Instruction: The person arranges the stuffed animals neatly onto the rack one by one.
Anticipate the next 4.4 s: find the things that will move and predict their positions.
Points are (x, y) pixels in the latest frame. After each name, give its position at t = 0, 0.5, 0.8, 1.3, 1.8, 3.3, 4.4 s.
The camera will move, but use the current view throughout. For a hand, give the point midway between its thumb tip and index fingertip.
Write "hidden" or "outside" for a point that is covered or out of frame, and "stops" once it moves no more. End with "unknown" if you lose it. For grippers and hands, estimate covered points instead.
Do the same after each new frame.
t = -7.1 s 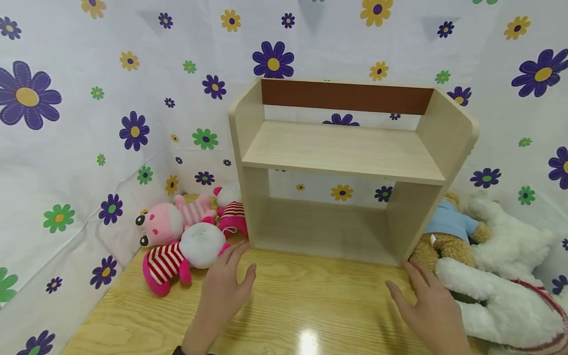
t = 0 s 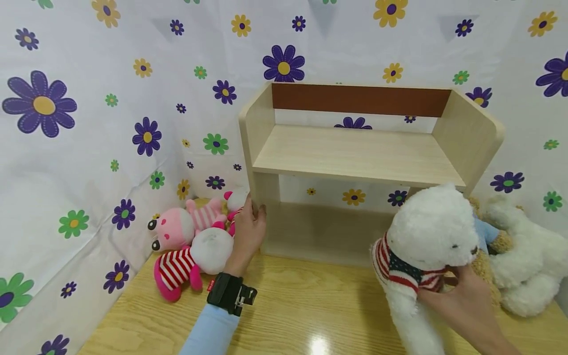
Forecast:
white teddy bear in striped sweater: (417, 261) (390, 240) (373, 234) (359, 215) (345, 208) (303, 210) (303, 210)
right hand: (405, 264) (369, 237) (355, 228) (339, 209) (337, 200) (302, 222) (309, 230)

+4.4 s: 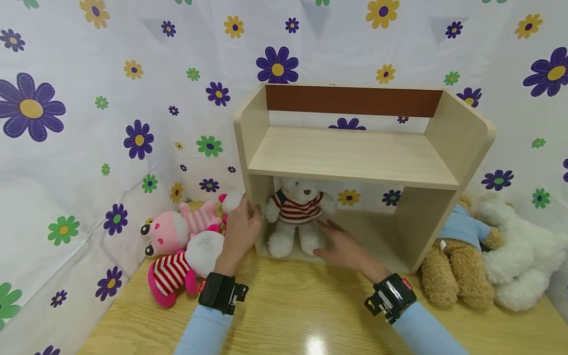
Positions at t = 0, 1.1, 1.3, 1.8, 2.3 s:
right hand: (305, 231) (398, 263) (438, 252) (511, 259) (500, 261)

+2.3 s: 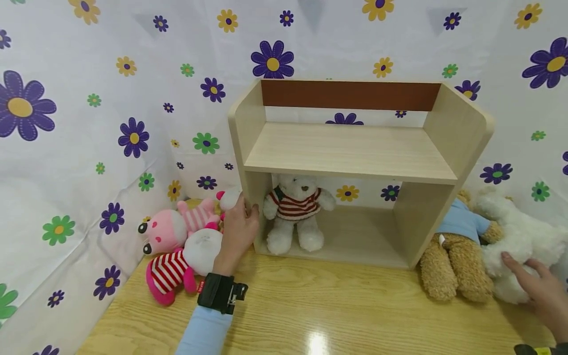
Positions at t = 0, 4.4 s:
plain white teddy bear: (519, 242) (535, 227)
right hand: (498, 256) (515, 240)

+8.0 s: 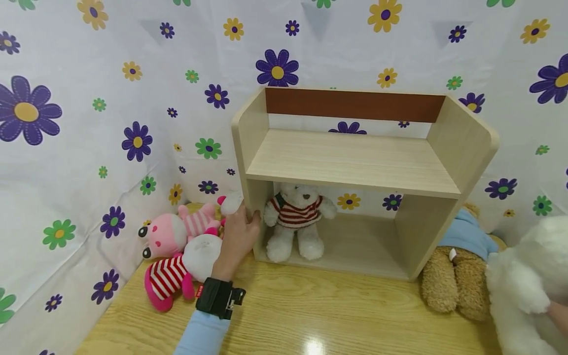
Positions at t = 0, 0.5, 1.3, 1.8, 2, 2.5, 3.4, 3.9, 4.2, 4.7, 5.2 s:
plain white teddy bear: hidden hidden (387, 253) (371, 235) (368, 228) (365, 221) (357, 217) (346, 218) (340, 218) stops

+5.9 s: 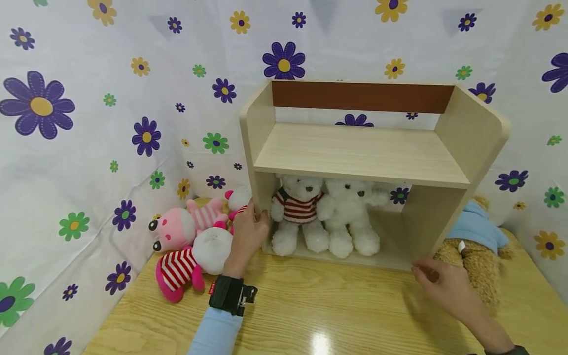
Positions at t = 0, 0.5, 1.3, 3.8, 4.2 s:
brown teddy bear in blue shirt: (471, 248) (471, 248) (470, 248) (481, 269) (477, 268)
right hand: (394, 262) (454, 254) (469, 241) (460, 253) (461, 251)

